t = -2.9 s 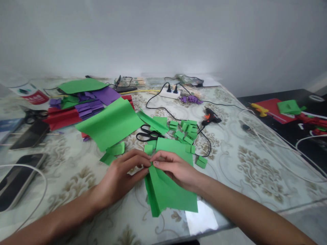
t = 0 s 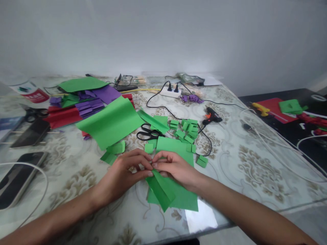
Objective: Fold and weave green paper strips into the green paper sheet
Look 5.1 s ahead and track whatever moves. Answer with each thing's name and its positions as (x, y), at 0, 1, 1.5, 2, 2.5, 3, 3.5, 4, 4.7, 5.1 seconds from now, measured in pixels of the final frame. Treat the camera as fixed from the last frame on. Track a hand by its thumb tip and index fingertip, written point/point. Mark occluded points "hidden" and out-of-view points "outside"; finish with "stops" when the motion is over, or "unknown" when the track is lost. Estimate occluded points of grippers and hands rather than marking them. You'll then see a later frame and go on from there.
folded green paper strip: (160, 188) (161, 186) (161, 187) (161, 188) (162, 188) (163, 186) (163, 184) (156, 183) (156, 176) (156, 173)
left hand: (152, 170)/(152, 172) (151, 169)/(150, 172) (150, 170)/(149, 173) (149, 170)/(148, 176) (150, 173)/(149, 177) (150, 174)/(153, 177) (151, 174)/(152, 176) (147, 166)/(149, 168) (145, 164)/(148, 168) (145, 164)/(150, 165)
right hand: (149, 166)/(153, 163) (152, 167)/(153, 164) (151, 169)/(154, 165) (149, 171)/(153, 165) (150, 173)/(154, 166) (151, 173)/(153, 166) (152, 172)/(154, 166) (152, 164)/(153, 162) (154, 159)/(157, 162) (152, 162)/(156, 160)

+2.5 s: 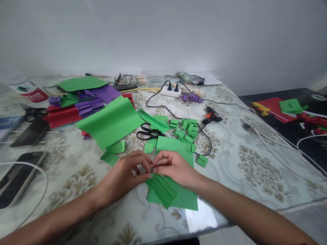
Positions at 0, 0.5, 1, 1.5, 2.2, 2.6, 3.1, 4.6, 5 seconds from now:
folded green paper strip: (162, 188) (163, 185) (163, 184) (156, 182) (156, 175) (156, 173) (158, 171) (151, 163) (151, 161)
left hand: (150, 172)/(149, 176) (150, 174)/(153, 176) (150, 173)/(152, 176) (147, 166)/(149, 167) (145, 163)/(148, 167) (145, 164)/(149, 164) (145, 166)/(149, 163) (147, 157)/(152, 153) (148, 157)/(151, 154)
right hand: (150, 172)/(154, 166) (151, 172)/(153, 165) (152, 171)/(154, 165) (151, 164)/(153, 162) (154, 159)/(157, 161) (152, 161)/(156, 160) (153, 160)/(154, 159) (158, 160)/(152, 160) (157, 159)/(153, 160)

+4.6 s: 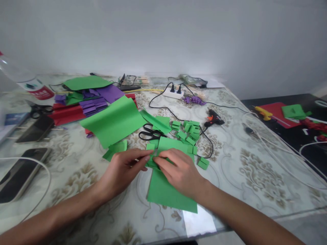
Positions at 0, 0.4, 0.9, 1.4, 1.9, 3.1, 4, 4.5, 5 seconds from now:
folded green paper strip: (153, 163) (153, 162) (152, 161) (152, 162) (151, 162) (150, 174) (146, 157) (145, 153) (145, 153)
left hand: (149, 158)/(154, 154) (151, 157)/(153, 154) (149, 158)/(154, 156) (149, 160)/(153, 160) (149, 164)/(153, 163) (146, 160)/(149, 161) (147, 163)/(150, 165) (145, 160)/(150, 161) (148, 162)/(150, 164)
right hand: (160, 161)/(153, 161) (159, 159)/(155, 161) (161, 160)/(155, 160) (159, 161)/(155, 162) (158, 163)/(154, 163) (155, 159)/(152, 153) (153, 170)/(152, 158) (152, 170)/(158, 152) (149, 171)/(152, 163)

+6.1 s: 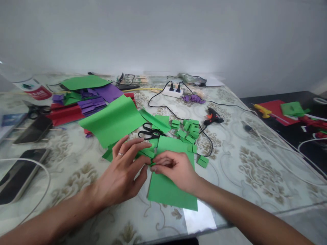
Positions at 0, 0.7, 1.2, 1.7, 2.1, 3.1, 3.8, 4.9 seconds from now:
left hand: (145, 163)/(150, 165) (145, 165)/(151, 166) (145, 165)/(150, 169) (143, 162)/(149, 164) (143, 163)/(149, 165) (144, 165)/(149, 168) (147, 165)/(149, 168) (147, 167)/(149, 171)
right hand: (148, 172)/(153, 163) (148, 171)/(152, 165) (147, 170)/(152, 168) (149, 171)/(149, 166) (151, 168)/(150, 167) (151, 170)/(151, 169) (152, 169)/(151, 170) (153, 171)/(153, 172)

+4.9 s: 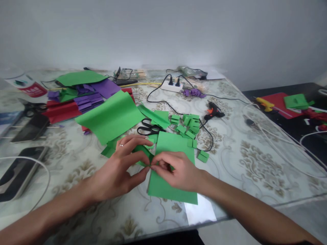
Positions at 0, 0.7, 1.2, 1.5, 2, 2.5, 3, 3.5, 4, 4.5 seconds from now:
folded green paper strip: (144, 152) (150, 141) (152, 144) stops
left hand: (146, 163)/(148, 167) (142, 155)/(142, 145) (148, 160)/(151, 162) (147, 160)/(150, 164) (146, 161)/(151, 165) (148, 160)/(149, 164) (147, 159)/(149, 163) (147, 159)/(148, 161) (147, 158)/(147, 160) (148, 159)/(150, 162)
right hand: (153, 167)/(153, 168) (157, 157)/(156, 158) (152, 164)/(154, 161) (149, 164)/(155, 163) (150, 165)/(155, 165) (153, 163)/(156, 166) (154, 162)/(158, 165) (155, 160)/(156, 165) (155, 161)/(156, 162) (156, 161)/(155, 162)

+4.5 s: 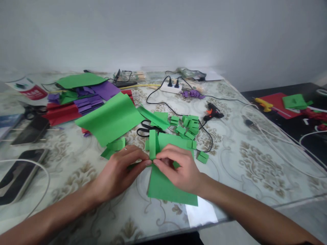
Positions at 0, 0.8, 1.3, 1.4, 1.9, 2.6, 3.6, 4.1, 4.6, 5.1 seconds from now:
folded green paper strip: (153, 145) (152, 145) (152, 146) (152, 146) (155, 147) (153, 145) (149, 140) (148, 142) (151, 142) (151, 143)
left hand: (148, 161)/(149, 163) (147, 161)/(149, 163) (148, 160)/(149, 163) (148, 160)/(149, 163) (148, 160)/(149, 164) (146, 159)/(146, 159) (144, 159)/(148, 156) (145, 160)/(147, 156) (144, 162)/(149, 162) (141, 163)/(149, 164)
right hand: (156, 162)/(154, 164) (154, 161)/(155, 162) (154, 160)/(156, 164) (154, 160)/(156, 164) (154, 162)/(155, 165) (154, 162)/(154, 163) (153, 160)/(151, 157) (156, 158)/(152, 160) (155, 160)/(152, 160) (156, 162)/(154, 164)

